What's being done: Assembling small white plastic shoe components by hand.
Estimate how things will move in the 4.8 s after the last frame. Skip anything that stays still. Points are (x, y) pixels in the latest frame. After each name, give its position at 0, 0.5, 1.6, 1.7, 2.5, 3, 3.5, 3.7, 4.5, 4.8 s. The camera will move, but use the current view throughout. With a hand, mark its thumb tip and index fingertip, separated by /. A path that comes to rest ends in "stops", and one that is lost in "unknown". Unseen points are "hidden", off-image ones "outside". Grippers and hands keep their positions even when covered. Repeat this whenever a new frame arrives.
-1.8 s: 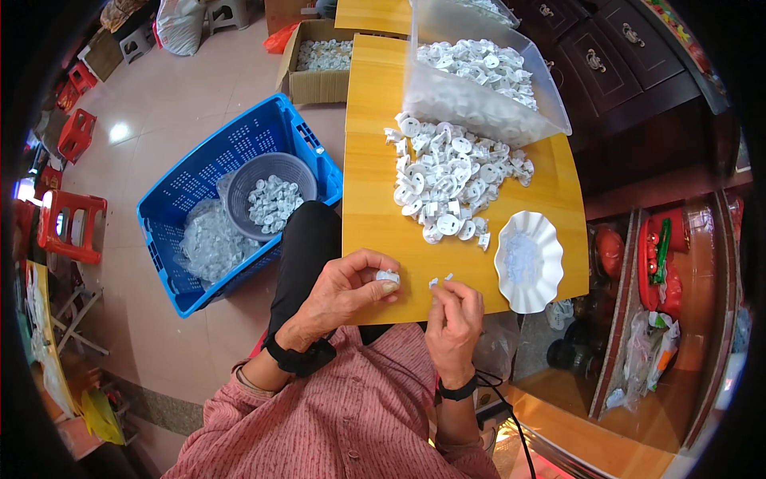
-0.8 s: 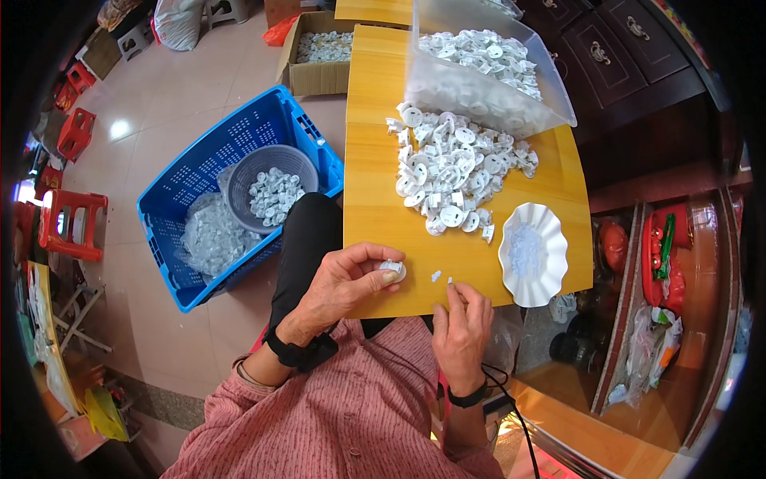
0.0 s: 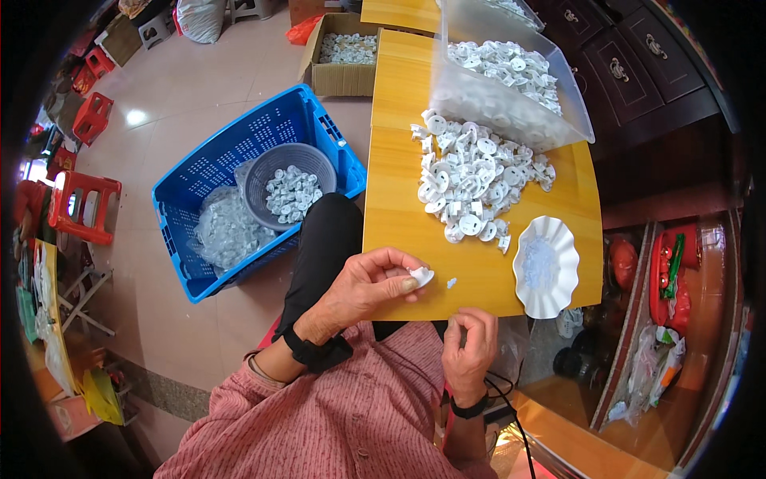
white round plastic component: (421, 277) (420, 270) (420, 274) (420, 274) (420, 277) (389, 236) hidden hidden hidden hidden
white round plastic component: (470, 224) (470, 224) (470, 224) (470, 224) (470, 224) (470, 224) (470, 224) (470, 224) (427, 264) (416, 280)
tiny translucent plastic pin: (444, 286) (429, 284) (427, 277) (427, 277) hidden hidden hidden hidden hidden hidden
left hand: (411, 281)/(420, 268) (406, 270)/(422, 259) (408, 274)/(422, 260) (409, 275)/(422, 261) (411, 276)/(425, 264) (376, 234)/(391, 224) (286, 186)/(299, 181) (382, 229)/(391, 218) (408, 263)/(421, 252) (407, 273)/(421, 261)
right hand: (455, 321)/(460, 317) (436, 293)/(440, 291) (431, 282)/(438, 282) (431, 282)/(437, 282) (431, 282)/(433, 284) (454, 289)/(456, 289) (462, 297)/(465, 295) (464, 288)/(469, 269) (433, 297)/(429, 277) (439, 308)/(442, 292)

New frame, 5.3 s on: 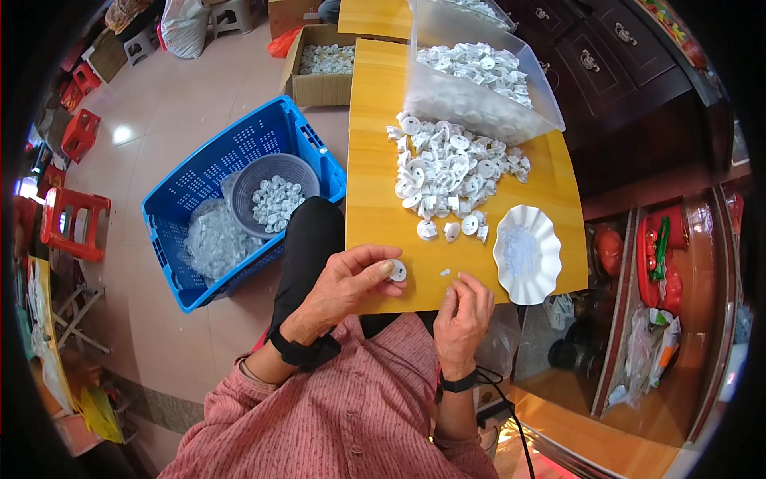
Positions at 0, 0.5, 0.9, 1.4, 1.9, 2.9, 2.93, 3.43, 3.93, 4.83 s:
white round plastic component: (396, 271) (393, 270) (391, 270) (389, 271) (386, 268) (384, 268) (384, 268) (379, 264) stops
tiny translucent plastic pin: (445, 273) (443, 273) (433, 274) (419, 276) (402, 279) (395, 279) (395, 279) (389, 276) stops
left hand: (388, 264)/(400, 255) (382, 262)/(395, 252) (381, 262)/(396, 249) (378, 270)/(393, 249) (381, 276)/(394, 253) (379, 272)/(388, 259) (378, 273)/(387, 258) (376, 275)/(385, 254) (370, 267)/(381, 251) (376, 275)/(385, 256)
right hand: (452, 290)/(458, 282) (443, 296)/(449, 273) (432, 315)/(437, 295) (427, 307)/(430, 303) (410, 286)/(408, 277) (399, 285)/(407, 263) (399, 285)/(407, 263) (396, 285)/(403, 262) stops

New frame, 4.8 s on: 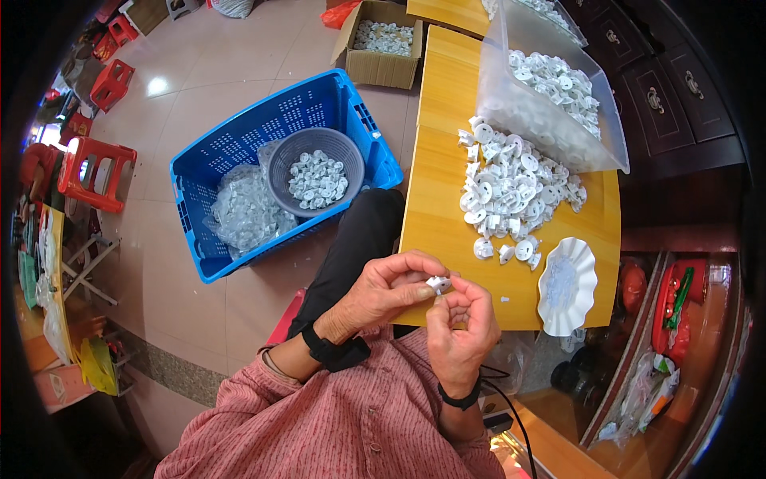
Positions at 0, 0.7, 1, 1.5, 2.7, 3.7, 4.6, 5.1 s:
white round plastic component: (483, 248) (483, 248) (483, 248) (483, 248) (476, 253) (431, 282) (435, 275) (439, 277)
tiny translucent plastic pin: (505, 299) (505, 299) (505, 299) (505, 299) hidden (505, 300) (487, 308) (469, 311)
left hand: (428, 290)/(439, 271) (429, 294)/(439, 278) (428, 290)/(439, 272) (429, 287)/(440, 270) (333, 197)/(344, 190) (429, 293)/(441, 268) (427, 282)/(433, 264) (429, 284)/(436, 266)
right hand: (441, 300)/(454, 281) (442, 298)/(455, 280) (444, 297)/(458, 278) (449, 294)/(465, 279) (478, 266)/(490, 254) (498, 313)/(505, 302) (480, 324)/(491, 310) (450, 330)/(471, 314)

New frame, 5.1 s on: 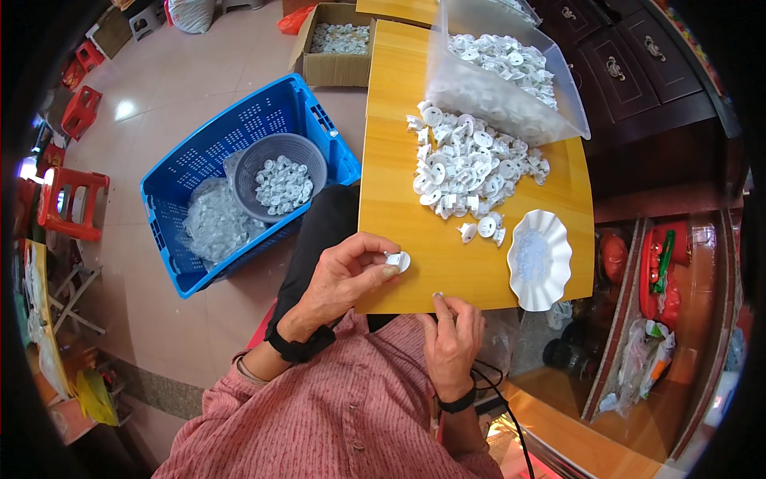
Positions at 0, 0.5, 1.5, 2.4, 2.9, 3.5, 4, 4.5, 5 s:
white round plastic component: (399, 261) (399, 263) (397, 261) (399, 269) (401, 273) (401, 273) (402, 277) (398, 274) (378, 250)
tiny translucent plastic pin: (438, 295) (429, 289) (407, 274) (407, 272) (407, 273) (408, 275) (408, 277) (405, 277) hidden
left hand: (391, 270)/(397, 252) (391, 267)/(399, 251) (380, 256)/(399, 249) (384, 260)/(401, 257) (392, 263)/(407, 262) (390, 263)/(405, 266) (393, 266)/(406, 270) (389, 263)/(405, 269) (365, 237)/(380, 244)
right hand: (423, 317)/(440, 297) (424, 314)/(430, 312) (416, 279)/(419, 275) (411, 276)/(418, 274) (413, 280)/(420, 276) (415, 281)/(423, 280) (414, 280)/(422, 279) (412, 280)/(420, 280) (407, 302)/(410, 296)

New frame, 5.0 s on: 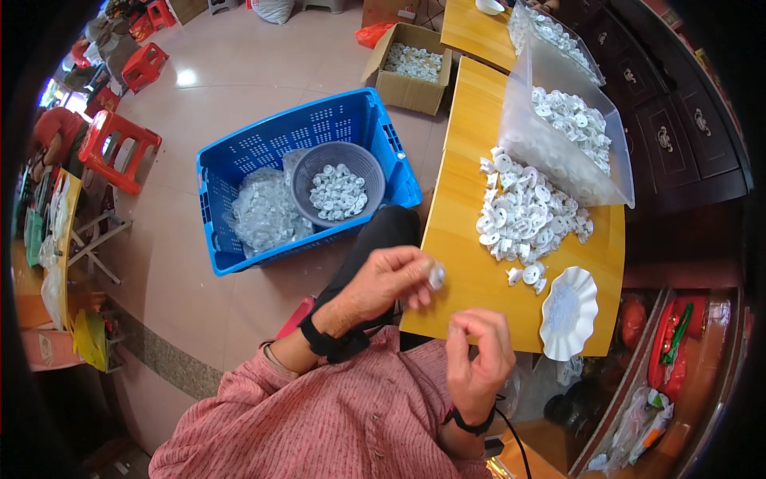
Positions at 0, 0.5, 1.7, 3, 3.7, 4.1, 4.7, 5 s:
white round plastic component: (515, 275) (515, 275) (513, 283) (483, 290) (480, 283) (479, 275) (475, 265) (474, 263)
bunch of translucent plastic pins: hidden hidden hidden hidden (565, 305) (522, 306) (487, 312) (491, 312)
left hand: (425, 261)/(436, 271) (338, 188)/(351, 191) (481, 293)/(490, 288) (483, 292)/(492, 282) (480, 283)/(487, 275) (478, 273)/(486, 264) (475, 262)/(483, 253) (474, 260)/(482, 251)
right hand: (455, 328)/(460, 322) outside (512, 291)/(516, 289) (551, 308)/(568, 302) (559, 308)/(564, 305) (523, 308)/(527, 307) (503, 315)/(505, 308) (507, 320)/(509, 312)

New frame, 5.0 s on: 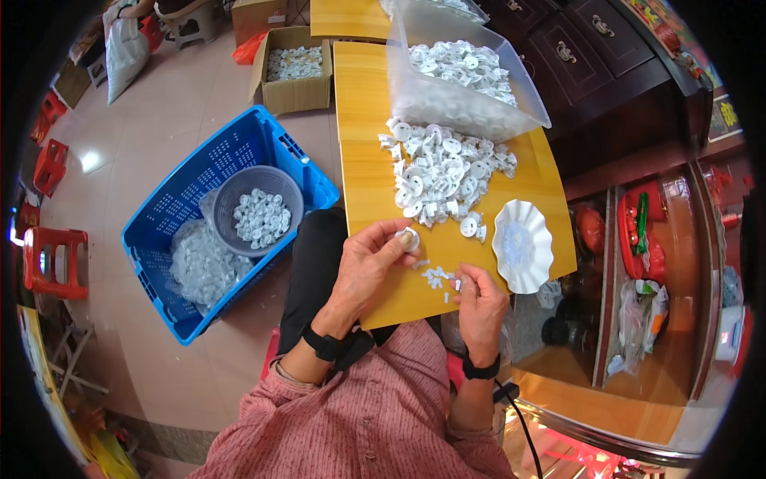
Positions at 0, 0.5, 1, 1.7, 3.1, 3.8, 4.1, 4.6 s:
white round plastic component: (407, 239) (408, 238) (415, 243) (416, 244) (421, 249) (438, 263) (436, 263) (434, 257)
tiny translucent plastic pin: hidden hidden hidden hidden (465, 289) (460, 287) (450, 276) (449, 276)
left hand: (407, 237)/(411, 225) (406, 237)/(411, 221) (411, 237)/(418, 228) (412, 238)/(418, 229) (414, 244)/(424, 234) (425, 260)/(441, 242) (431, 277)/(440, 246) (427, 266)/(436, 241)
right hand: (463, 279)/(463, 270) (468, 276)/(469, 268) (473, 289)/(476, 281) (467, 285)/(471, 274) (468, 295)/(471, 290) (465, 293)/(468, 291) (455, 284)/(460, 280) (447, 285)/(456, 282)

